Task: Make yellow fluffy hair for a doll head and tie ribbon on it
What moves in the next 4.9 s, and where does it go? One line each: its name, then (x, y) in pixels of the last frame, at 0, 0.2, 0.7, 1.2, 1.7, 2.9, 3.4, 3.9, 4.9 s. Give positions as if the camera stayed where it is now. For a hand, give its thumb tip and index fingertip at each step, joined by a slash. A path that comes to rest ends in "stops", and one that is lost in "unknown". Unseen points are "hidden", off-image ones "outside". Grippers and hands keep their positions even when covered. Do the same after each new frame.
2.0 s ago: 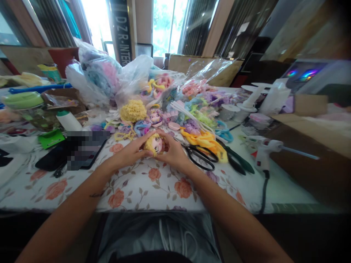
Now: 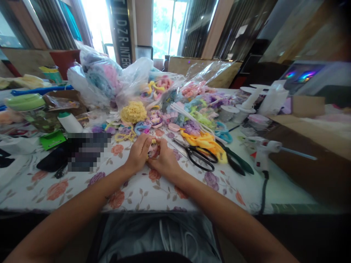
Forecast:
left hand: (151, 139)/(156, 139) (149, 136)/(156, 133) (151, 139)/(156, 128) (153, 140)/(157, 131) (155, 156)/(158, 134) (151, 142)/(156, 134) (150, 139)/(155, 133) (150, 135)/(154, 130) (149, 137)/(152, 133)
right hand: (149, 157)/(153, 140) (150, 155)/(154, 139) (155, 152)/(160, 134) (154, 152)/(160, 135) (151, 156)/(157, 140) (152, 155)/(156, 138) (154, 156)/(154, 139) (153, 156)/(152, 138) (151, 155)/(154, 137)

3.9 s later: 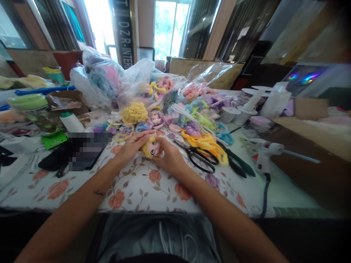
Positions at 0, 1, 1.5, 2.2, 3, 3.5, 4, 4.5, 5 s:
doll head with yellow fluffy hair: (152, 148) (153, 147) (157, 145) (158, 141) (158, 143) (157, 143) (154, 146) (151, 151) (154, 153)
left hand: (151, 136)/(155, 131) (150, 138)/(153, 134) (152, 140)/(156, 133) (155, 148)/(157, 132) (155, 145)/(157, 132) (152, 139)/(152, 129) (154, 142)/(154, 134) (148, 136)/(148, 143) (157, 145)/(160, 141)
right hand: (153, 157)/(153, 139) (151, 156)/(155, 138) (152, 155)/(159, 139) (153, 151)/(162, 136) (153, 151)/(163, 135) (154, 147)/(163, 130) (156, 146)/(160, 140) (153, 147)/(158, 136) (158, 143)/(158, 138)

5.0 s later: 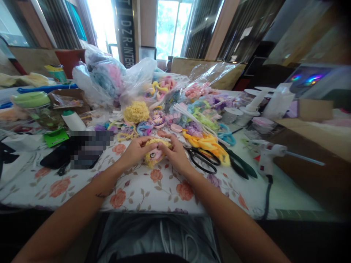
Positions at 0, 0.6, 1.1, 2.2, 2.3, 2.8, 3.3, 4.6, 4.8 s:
doll head with yellow fluffy hair: (155, 153) (147, 147) (146, 144) (143, 145) (143, 145) (143, 146) (144, 146) (146, 143) (149, 146)
white hot glue gun: (270, 153) (270, 153) hidden (165, 148) (166, 149) (165, 149) (167, 149) (248, 146) (272, 144)
left hand: (159, 144)/(161, 141) (146, 135)/(146, 137) (143, 132)/(144, 132) (143, 131)/(146, 130) (143, 130)/(146, 130) (145, 132)/(148, 133) (146, 133)/(149, 132) (143, 132)/(143, 130) (146, 134)/(147, 132)
right hand: (159, 142)/(160, 137) (210, 136)/(211, 134) unknown

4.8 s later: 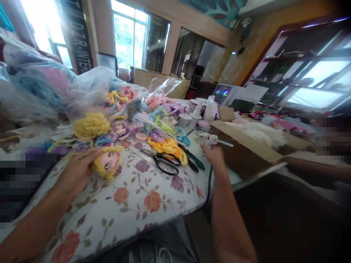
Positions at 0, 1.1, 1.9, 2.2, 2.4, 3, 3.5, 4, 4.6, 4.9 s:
doll head with yellow fluffy hair: (109, 162) (119, 161) (118, 163) (116, 166) (116, 167) (116, 167) (120, 158) (120, 161) stops
left hand: (103, 149)/(104, 147) (106, 149)/(112, 148) (111, 155)/(112, 153) (109, 153)/(114, 148) (110, 156)/(112, 153) (112, 158)/(114, 155) (117, 160)/(114, 141) (118, 163)/(119, 147) (119, 162)/(119, 146) (117, 160)/(119, 150)
right hand: (200, 145)/(201, 150) (118, 162)/(123, 162) (117, 164)/(121, 162) (116, 166)/(119, 165) (115, 167)/(120, 166) (116, 167)/(121, 167) (119, 163)/(118, 153) (123, 159)/(125, 152) (123, 158)/(121, 152) (123, 158)/(121, 151)

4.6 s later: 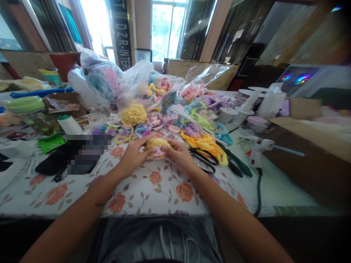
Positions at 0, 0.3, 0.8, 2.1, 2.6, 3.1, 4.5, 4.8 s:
yellow fluffy yarn bundle: (134, 115) (134, 115) (134, 115) (134, 115) (134, 115) (134, 115) (133, 137) (140, 119)
left hand: (157, 149)/(157, 136) (156, 147)/(158, 139) (155, 145)/(155, 136) (156, 145)/(155, 140) (148, 145)/(148, 136) (139, 139)/(142, 131) (119, 141)/(131, 133) (131, 125)/(140, 115)
right hand: (162, 147)/(158, 141) (162, 146)/(159, 140) (165, 143)/(161, 141) (162, 141)/(159, 141) (170, 150)/(169, 142) (177, 146)/(176, 137) (192, 122)/(191, 121) (195, 121)/(194, 123)

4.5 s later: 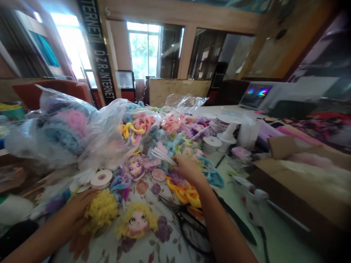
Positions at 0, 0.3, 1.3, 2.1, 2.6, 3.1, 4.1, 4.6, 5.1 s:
yellow fluffy yarn bundle: (101, 210) (97, 210) (90, 199) stops
bunch of white strips: (169, 159) (170, 160) (192, 145) (205, 151) stops
bunch of pastel fluffy yarn: (184, 152) (184, 152) (178, 166) (154, 145) (169, 146) (180, 157) (174, 152) (177, 149) (174, 129)
left hand: (84, 214)/(102, 194) (97, 196)/(109, 179) (176, 184)/(174, 185) (140, 129)/(139, 126) (167, 133)/(167, 131) (183, 190)/(190, 175) (179, 176)/(184, 158) (168, 154)/(173, 153) (171, 136)/(173, 133)
right hand: (176, 166)/(174, 164) (178, 167)/(177, 170) (185, 158)/(190, 159) (196, 150)/(198, 153) (196, 149)/(197, 154) (196, 151)/(198, 157) (196, 152)/(196, 156) stops

